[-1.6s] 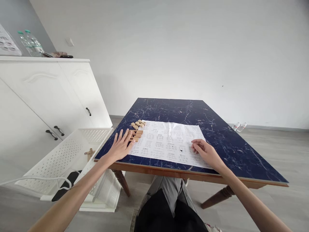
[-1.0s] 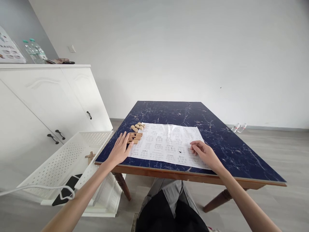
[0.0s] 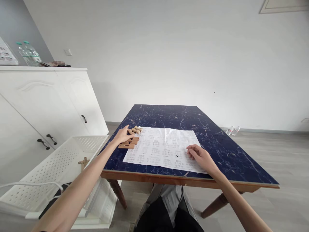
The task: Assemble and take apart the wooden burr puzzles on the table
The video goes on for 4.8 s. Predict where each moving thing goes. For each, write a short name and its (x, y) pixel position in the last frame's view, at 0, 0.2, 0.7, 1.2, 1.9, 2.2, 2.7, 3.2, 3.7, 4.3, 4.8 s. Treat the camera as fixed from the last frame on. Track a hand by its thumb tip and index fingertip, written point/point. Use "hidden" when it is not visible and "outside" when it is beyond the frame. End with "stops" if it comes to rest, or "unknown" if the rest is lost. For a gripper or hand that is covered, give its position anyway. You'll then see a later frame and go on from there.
light notched wooden block marked 1: (130, 131) hidden hidden hidden (170, 146) (168, 148) (163, 148) (158, 149) (158, 146) (157, 144) (155, 145)
light notched wooden block marked 2: (134, 130) (134, 130) hidden hidden (171, 146) (170, 148) (170, 148) (170, 148) (170, 148) (170, 148) (166, 145)
light notched wooden block marked 3: (138, 129) (138, 129) (139, 128) (152, 135) (174, 146) (174, 148) stops
left hand: (136, 135)/(130, 124) (138, 135)/(132, 124) (143, 133)/(138, 126) unknown
right hand: (188, 148)/(187, 150) (189, 148)/(187, 150) (189, 148)/(188, 150) (189, 148)/(188, 150) (190, 147)/(189, 149) (189, 148)/(189, 150) (189, 147)/(188, 150) (188, 148)/(188, 150) (187, 147)/(187, 148) (168, 153)/(169, 144) (163, 151)/(167, 139)

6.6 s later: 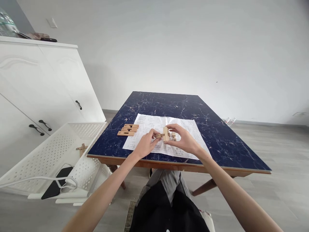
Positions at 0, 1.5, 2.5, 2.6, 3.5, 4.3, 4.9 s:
light notched wooden block marked 1: (159, 136) (159, 135) (160, 130) (161, 129) (162, 122) (163, 117) (164, 120)
light notched wooden block marked 2: (166, 134) (168, 140) stops
light notched wooden block marked 3: (173, 137) (180, 134) (164, 125) (164, 124) (164, 125) (163, 118) (163, 118)
left hand: (161, 138)/(159, 137) (161, 137)/(156, 137) (160, 132)/(162, 127) (162, 134)/(163, 126) (164, 129)/(163, 119) (165, 119)/(164, 114) (164, 115)/(165, 115)
right hand: (164, 142)/(165, 128) (179, 136)/(178, 130) (163, 126)/(161, 129) (163, 125)/(160, 127) (164, 124)/(165, 127) (166, 115)/(165, 119) (166, 114)/(167, 120)

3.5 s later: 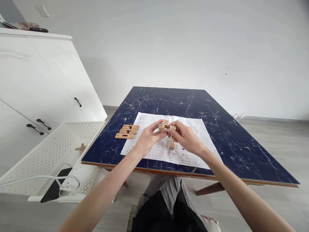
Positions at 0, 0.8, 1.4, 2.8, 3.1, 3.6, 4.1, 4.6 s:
light notched wooden block marked 1: (166, 124) (166, 118) (167, 121) (166, 120) (166, 120) (166, 119) stops
light notched wooden block marked 2: (172, 143) (172, 143) (172, 143) (172, 143) (172, 143) (171, 143) (186, 128) (175, 117)
light notched wooden block marked 3: (168, 128) (166, 117) (166, 117) (166, 118) (165, 118) (165, 116) (165, 116) (163, 114)
left hand: (168, 134)/(166, 120) (169, 120)/(168, 114) (168, 115)/(169, 115) (172, 124)/(169, 116) (171, 124)/(168, 116) (171, 122)/(166, 114) (172, 122)/(166, 114) (170, 121)/(164, 111)
right hand: (168, 128)/(169, 131) (170, 116)/(169, 119) (170, 115)/(172, 121) (170, 118)/(171, 123) (169, 117)/(170, 122) (171, 144)/(170, 130) (185, 119)/(183, 129) (177, 114)/(177, 120)

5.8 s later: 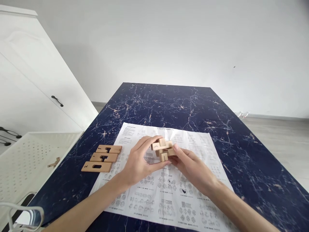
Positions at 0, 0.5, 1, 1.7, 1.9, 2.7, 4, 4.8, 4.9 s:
light notched wooden block marked 1: (164, 155) (163, 155) (164, 158) (166, 162) (167, 163) (201, 147) (222, 140) stops
light notched wooden block marked 2: (171, 150) (172, 153) (170, 152) (168, 156) (168, 161) (203, 143) (224, 137) stops
light notched wooden block marked 3: (161, 146) (161, 145) (161, 150) (163, 151) (164, 158) (199, 143) (223, 140) stops
flat slotted wooden slat marked 2: (97, 167) (97, 167) (97, 167) (97, 167) (97, 167) (97, 167) (102, 171) (102, 161) (102, 160)
left hand: (170, 162)/(164, 139) (171, 163)/(164, 138) (171, 166)/(168, 141) (174, 174)/(170, 142) (174, 177)/(172, 146) (151, 166)/(151, 143) (116, 172)/(107, 154) (115, 159)/(101, 148) (114, 158)/(101, 149)
right hand: (172, 144)/(161, 158) (174, 150)/(163, 140) (168, 156)/(166, 142) (173, 155)/(170, 156) (173, 155)/(179, 171) (211, 145)/(211, 161) (177, 156)/(178, 162) (173, 150)/(176, 160) (173, 150)/(176, 160)

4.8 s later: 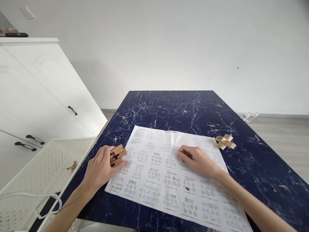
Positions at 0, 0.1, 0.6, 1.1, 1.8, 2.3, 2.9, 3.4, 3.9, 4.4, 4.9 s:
flat slotted wooden slat marked 1: (119, 155) (119, 154) (123, 156) (144, 143) (172, 143) (172, 144) (157, 130) (153, 131) (154, 128) (156, 130) (174, 139)
flat slotted wooden slat marked 2: (116, 162) (116, 161) (119, 162) (141, 149) (170, 147) (168, 148) (161, 152) (161, 152) (161, 152) (165, 146) (178, 132)
flat slotted wooden slat marked 3: (117, 150) (118, 150) (124, 153) (145, 141) (174, 140) (174, 142) (163, 141) stops
left hand: (127, 160)/(115, 151) (126, 160)/(115, 152) (128, 161)/(117, 158) (148, 148)/(140, 149) (175, 147)/(166, 146) (173, 146)/(166, 145) (160, 132)/(156, 134) (152, 126)/(156, 134) (156, 128)/(158, 132) (154, 126)/(153, 138) (173, 141)/(177, 147)
right hand: (178, 152)/(181, 161) (178, 152)/(181, 161) (178, 153)/(181, 161) (177, 156)/(180, 162) (179, 155)/(182, 160) (179, 154)/(182, 158) (179, 154)/(182, 159) (175, 149)/(176, 153) (167, 155)/(164, 149) (173, 148)/(170, 149) (184, 136)/(179, 137)

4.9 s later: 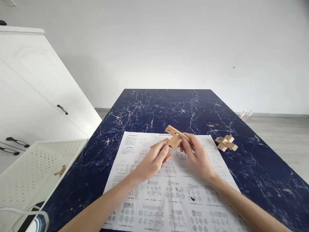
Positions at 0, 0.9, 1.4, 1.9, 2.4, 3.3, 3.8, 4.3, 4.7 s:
flat slotted wooden slat marked 2: (177, 134) (177, 136) (178, 137) (178, 136) (177, 137) (170, 142) (174, 143) (174, 142) (171, 143)
left hand: (172, 145)/(176, 152) (170, 144)/(173, 150) (172, 145)/(173, 154) (171, 145)/(173, 152) (171, 145)/(171, 152) (170, 144)/(166, 154) (174, 147)/(173, 156) (175, 148)/(171, 158) (172, 146)/(171, 155)
right hand: (184, 139)/(178, 139) (183, 145)/(176, 134) (183, 145)/(176, 135) (182, 144)/(178, 134) (182, 145)/(177, 134) (177, 151)/(171, 142) (178, 148)/(175, 142) (179, 147)/(175, 142) (179, 150)/(172, 143)

